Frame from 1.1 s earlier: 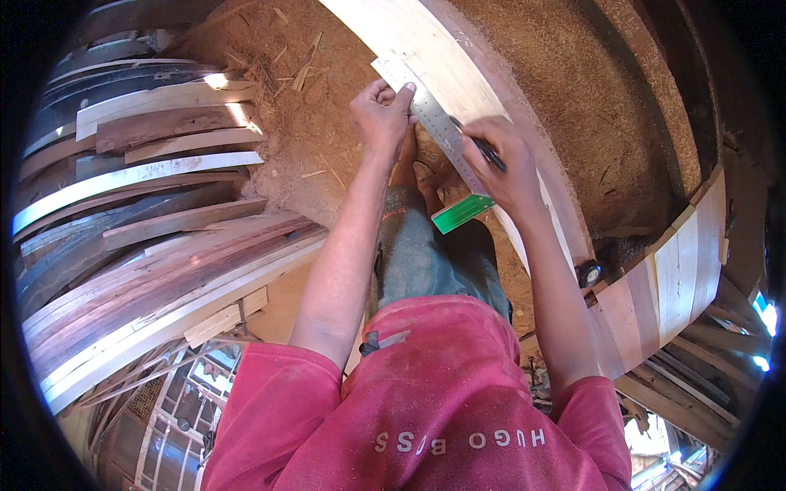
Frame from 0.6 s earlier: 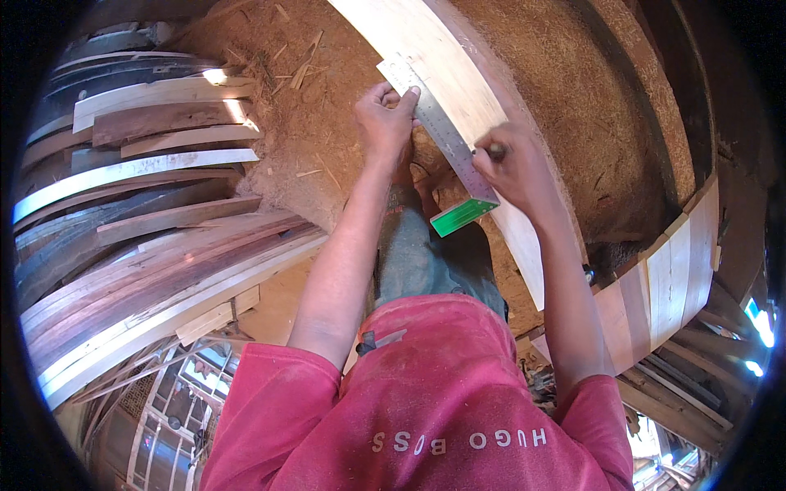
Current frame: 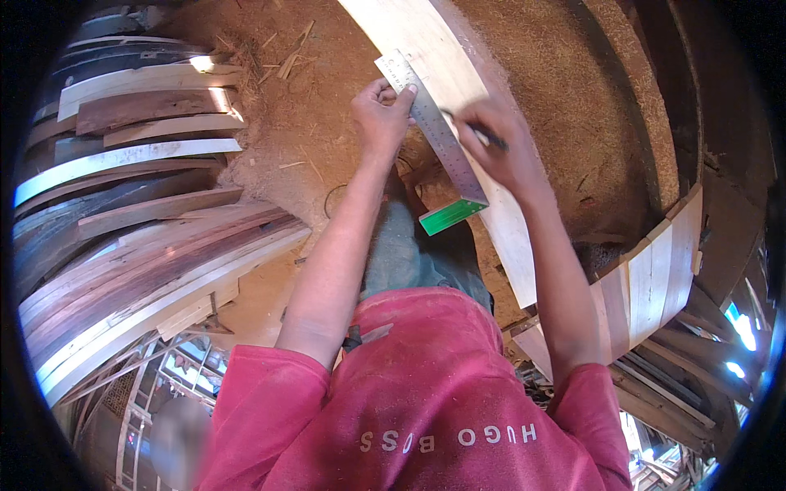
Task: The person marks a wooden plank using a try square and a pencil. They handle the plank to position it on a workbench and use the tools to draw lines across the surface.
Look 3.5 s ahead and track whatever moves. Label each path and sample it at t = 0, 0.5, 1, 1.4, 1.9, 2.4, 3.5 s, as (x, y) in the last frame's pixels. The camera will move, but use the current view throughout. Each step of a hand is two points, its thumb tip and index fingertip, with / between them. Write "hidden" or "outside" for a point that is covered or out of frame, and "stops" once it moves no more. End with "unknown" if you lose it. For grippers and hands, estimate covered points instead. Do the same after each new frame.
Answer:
try square with green handle: (442, 139) (440, 136) (434, 137) (512, 224) (596, 301) (549, 313) hidden
black pencil: (479, 131) (440, 52) (533, 230) (543, 280) hidden hidden (653, 320)
long pale notched wooden plank: (424, 47) (424, 47) (424, 47) (424, 47) (408, 30) (370, 7) hidden
left hand: (413, 89)/(406, 84) (414, 89)/(406, 84) (409, 86)/(402, 86) (469, 158)/(479, 161) (397, 103)/(401, 69) (321, 6)/outside unknown
right hand: (463, 129)/(466, 123) (429, 76)/(437, 72) (521, 219)/(521, 214) (531, 269)/(533, 251) (568, 325)/(563, 311) (529, 313)/(526, 317) (684, 280)/(654, 326)

